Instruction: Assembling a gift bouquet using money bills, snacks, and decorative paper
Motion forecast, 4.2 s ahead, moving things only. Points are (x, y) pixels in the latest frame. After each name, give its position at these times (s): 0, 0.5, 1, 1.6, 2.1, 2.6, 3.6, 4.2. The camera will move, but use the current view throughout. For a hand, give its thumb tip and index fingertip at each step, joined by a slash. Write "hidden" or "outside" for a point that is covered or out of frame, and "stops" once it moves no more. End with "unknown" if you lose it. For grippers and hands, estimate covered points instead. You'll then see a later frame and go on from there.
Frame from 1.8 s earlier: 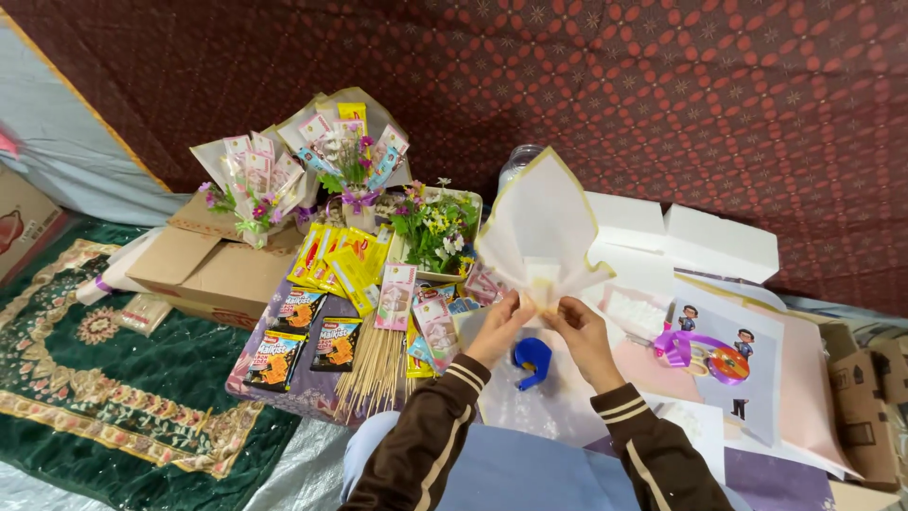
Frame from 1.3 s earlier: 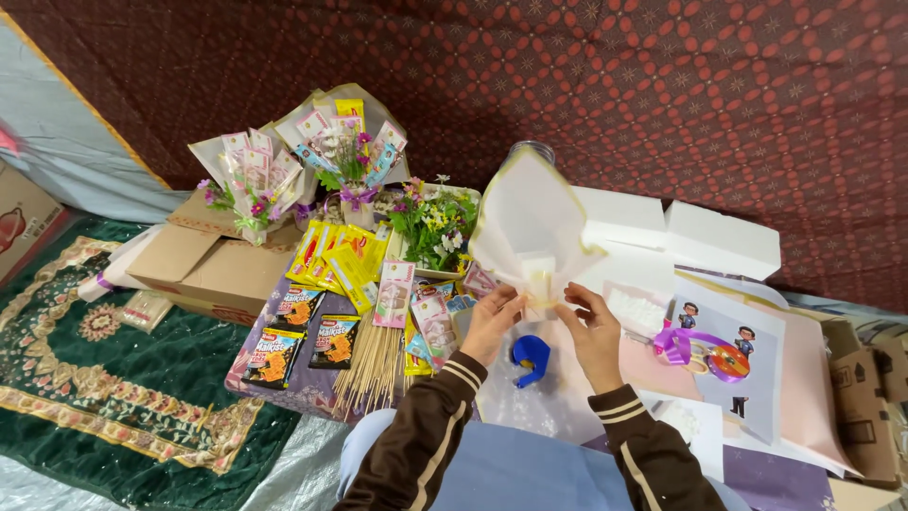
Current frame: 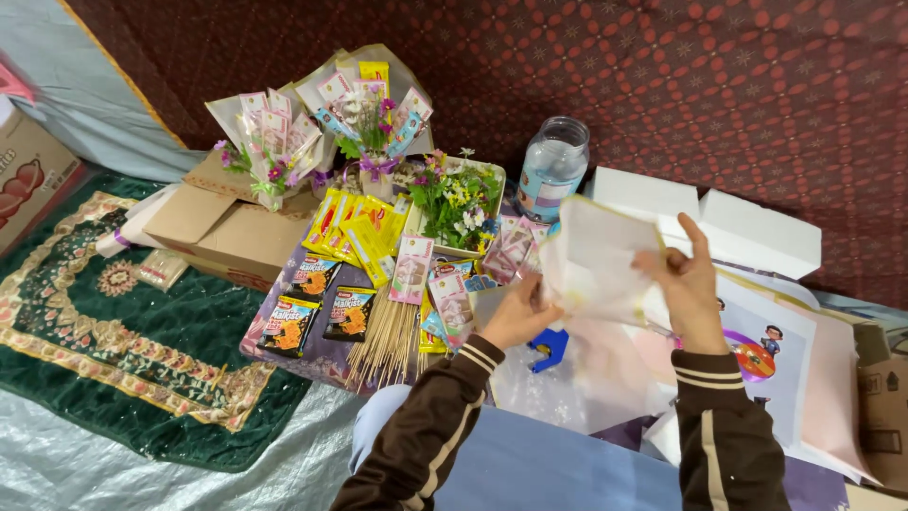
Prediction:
white gold-edged paper bouquet wrap with foam base: (603, 263) (451, 190) (489, 203) (583, 261) (586, 266) (577, 281) (570, 290) (567, 290)
pink banknote on a skewer: (451, 302) (456, 314) (598, 305) (706, 222) (672, 226) (652, 219) (641, 222) (641, 217)
left hand: (563, 315)/(550, 288) (456, 253)/(440, 243) (483, 270)/(472, 244) (561, 327)/(554, 294) (571, 329)/(566, 309) (575, 333)/(568, 302) stops
right hand: (639, 257)/(681, 218) (455, 363)/(472, 358) (517, 317)/(516, 323) (624, 266)/(633, 273) (608, 270)/(610, 277) (599, 272)/(604, 273) stops

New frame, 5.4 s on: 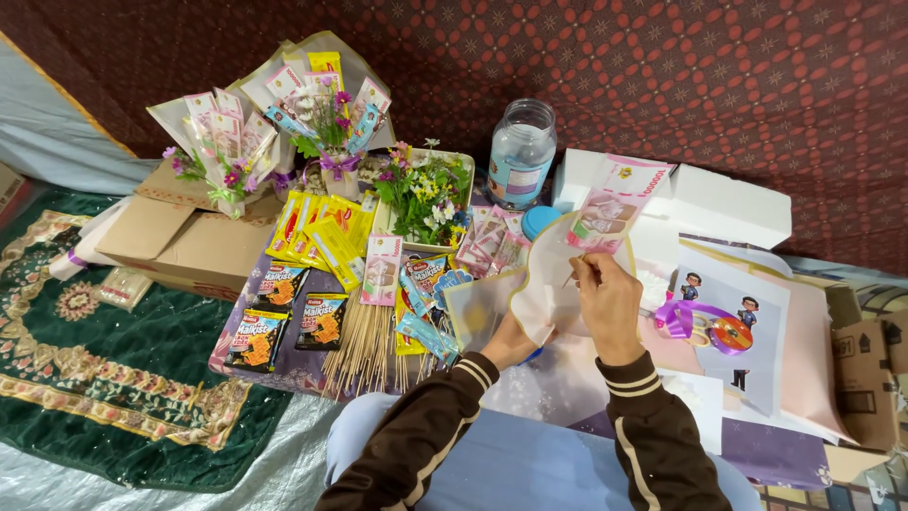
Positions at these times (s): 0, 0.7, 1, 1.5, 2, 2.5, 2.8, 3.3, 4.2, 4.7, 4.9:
pink banknote on a skewer: (617, 203) (597, 212) (581, 219) (591, 224) (598, 229) (601, 240) (619, 235) (641, 225) (636, 224) (596, 231) (596, 234)
left hand: (534, 304)/(543, 299) (536, 319)/(541, 299) (537, 326)/(540, 299) (554, 333)/(548, 299) (553, 339)/(553, 310) (557, 341)/(549, 298) (557, 339)/(548, 295) stops
right hand: (577, 259)/(579, 267) (564, 266)/(567, 272) (557, 271)/(563, 276) (564, 271)/(597, 258) (572, 265)/(580, 272) (576, 268)/(580, 275) (590, 265)/(589, 263) (610, 255)/(602, 253) (605, 258)/(598, 260) (578, 262)/(574, 265) (573, 265)/(574, 270)

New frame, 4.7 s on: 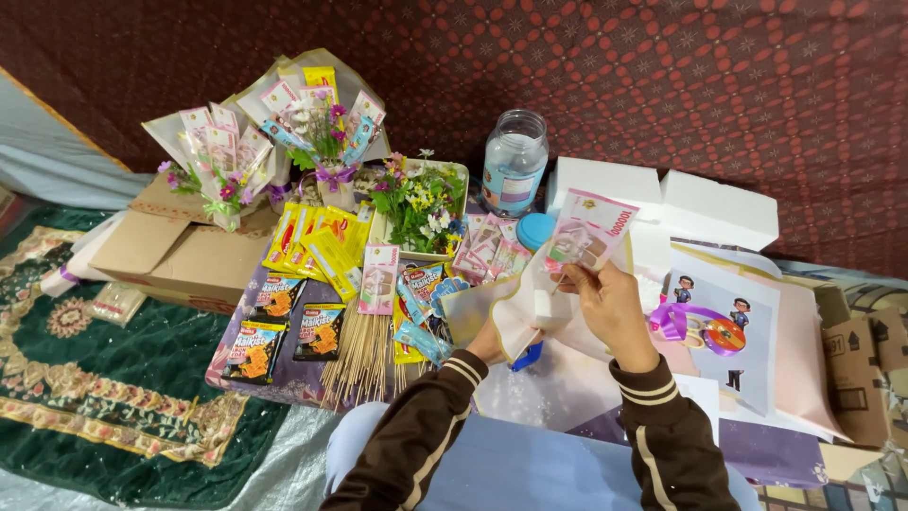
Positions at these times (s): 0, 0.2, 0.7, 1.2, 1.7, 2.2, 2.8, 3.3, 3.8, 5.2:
white gold-edged paper bouquet wrap with foam base: (546, 295) (546, 297) (545, 289) (544, 276) (548, 279) (547, 279) (395, 188) (375, 181) (361, 186) (396, 188)
pink banknote on a skewer: (589, 234) (588, 237) (570, 248) (564, 234) (572, 239) (569, 233) (368, 150) (354, 150) (335, 152) (372, 156)
pink banknote on a skewer: (377, 280) (377, 280) (377, 280) (377, 280) (377, 280) (377, 280) hidden hidden (406, 275) (540, 233)
left hand: (547, 339)/(537, 298) (547, 338)/(537, 298) (545, 338)/(534, 298) (540, 335)/(539, 301) (548, 343)/(547, 321) (540, 336)/(540, 309) (421, 251)/(400, 229) (404, 252)/(383, 223) (391, 246)/(381, 233) (428, 254)/(409, 233)
right hand: (572, 265)/(568, 268) (567, 268)/(568, 273) (555, 273)/(566, 282) (551, 275)/(572, 252) (577, 260)/(592, 247) (556, 269)/(589, 246) (461, 306)/(460, 302) (380, 322)/(389, 330) (413, 304)/(409, 311) (543, 284)/(541, 289)

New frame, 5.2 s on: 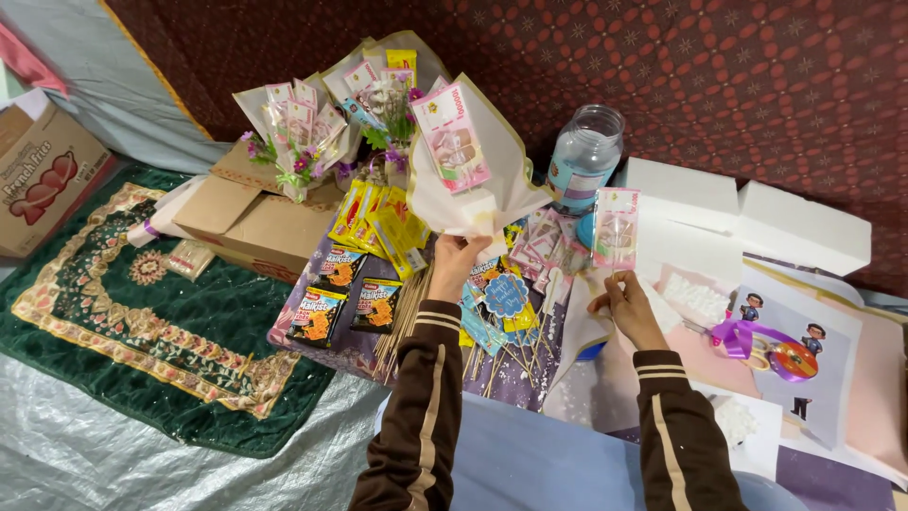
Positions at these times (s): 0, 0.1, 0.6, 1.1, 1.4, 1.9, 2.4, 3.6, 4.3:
white gold-edged paper bouquet wrap with foam base: (471, 170) (478, 171) (592, 245) (596, 261) (596, 263) (597, 263) (599, 265) (600, 258) (607, 270)
pink banknote on a skewer: (451, 138) (459, 138) (591, 203) (603, 221) (606, 223) (610, 224) (612, 228) (613, 218) (615, 225)
pink banknote on a skewer: (614, 227) (612, 228) (797, 172) (762, 191) (742, 198) (739, 203) (743, 199) (732, 222) (703, 220)
left hand: (495, 239)/(477, 216) (497, 242)/(480, 222) (580, 303)/(568, 266) (582, 315)/(569, 284) (582, 317)/(571, 288) (588, 317)/(580, 291) (586, 317)/(581, 289) (588, 319)/(584, 292) (590, 322)/(589, 288)
right hand: (606, 281)/(602, 286) (607, 280)/(605, 283) (677, 237)/(686, 227) (666, 239)/(662, 240) (656, 247)/(657, 250) (655, 249)/(653, 254) (660, 247)/(657, 254) (659, 249)/(673, 237) (665, 258)/(674, 266)

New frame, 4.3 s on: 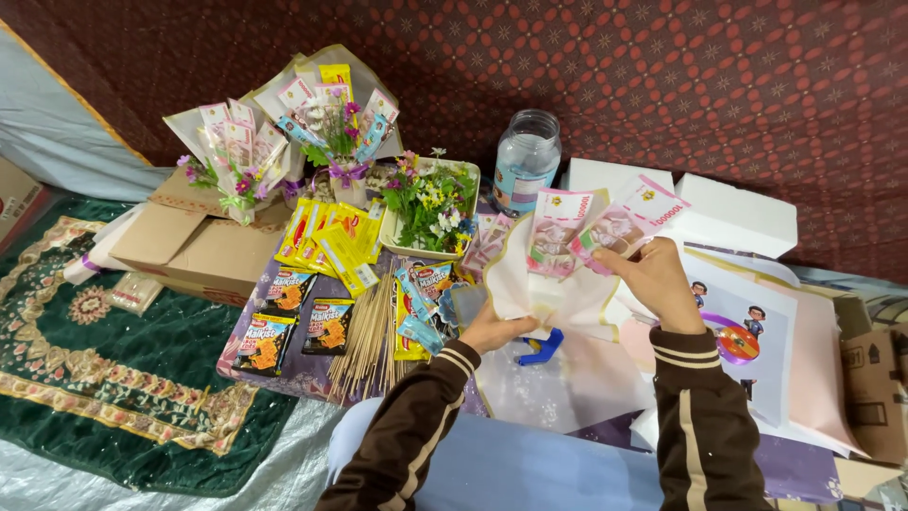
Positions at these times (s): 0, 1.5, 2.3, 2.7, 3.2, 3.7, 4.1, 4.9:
white gold-edged paper bouquet wrap with foam base: (553, 277) (554, 271) (550, 269) (538, 264) (471, 209) (465, 205) (466, 204) (540, 263)
pink banknote on a skewer: (558, 231) (557, 225) (551, 222) (548, 212) (454, 156) (445, 152) (449, 155) (548, 210)
pink banknote on a skewer: (629, 224) (603, 237) (597, 232) (588, 229) (499, 162) (490, 158) (492, 158) (588, 233)
left hand: (541, 330)/(538, 295) (540, 325)/(534, 286) (542, 322)/(537, 285) (531, 318)/(528, 284) (472, 266)/(463, 247) (468, 267)/(453, 245) (472, 267)/(457, 243) (518, 307)/(518, 289)
right hand: (604, 262)/(613, 269) (572, 274)/(584, 271) (573, 265)/(584, 276) (556, 261)/(569, 264) (544, 270)/(540, 269) (513, 258)/(528, 269) (518, 241)/(533, 247) (729, 212)/(744, 212)

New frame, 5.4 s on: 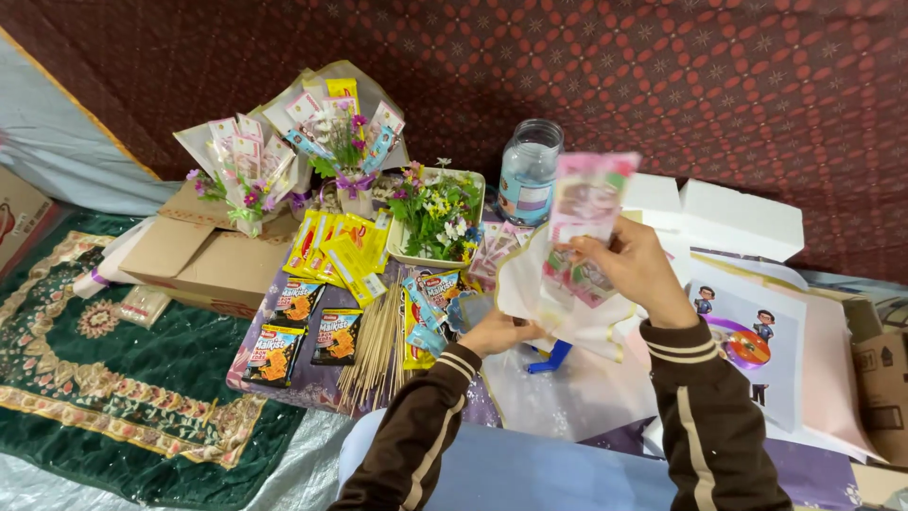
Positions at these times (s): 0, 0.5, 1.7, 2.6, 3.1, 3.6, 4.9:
white gold-edged paper bouquet wrap with foam base: (560, 295) (563, 300) (559, 296) (561, 297) (558, 297) (559, 300) (552, 253)
pink banknote on a skewer: (560, 270) (568, 272) (593, 225) (602, 223) (590, 227) (592, 233) (535, 189)
pink banknote on a skewer: (596, 284) (643, 261) (636, 253) (641, 251) (634, 251) (632, 253) (567, 207)
pink banknote on a skewer: (589, 203) (566, 192) (538, 215) (553, 216) (541, 235) (547, 246) (517, 203)
left hand: (542, 334)/(546, 306) (546, 340)/(549, 315) (551, 338)/(551, 315) (559, 342)/(555, 306) (560, 343)/(554, 305) (557, 345)/(559, 314) (541, 295)/(540, 278)
right hand: (574, 244)/(577, 239) (554, 230)/(555, 230) (545, 251)/(548, 257) (554, 239)/(567, 252) (542, 254)/(562, 270) (552, 264)/(567, 282) (559, 302)/(553, 295)

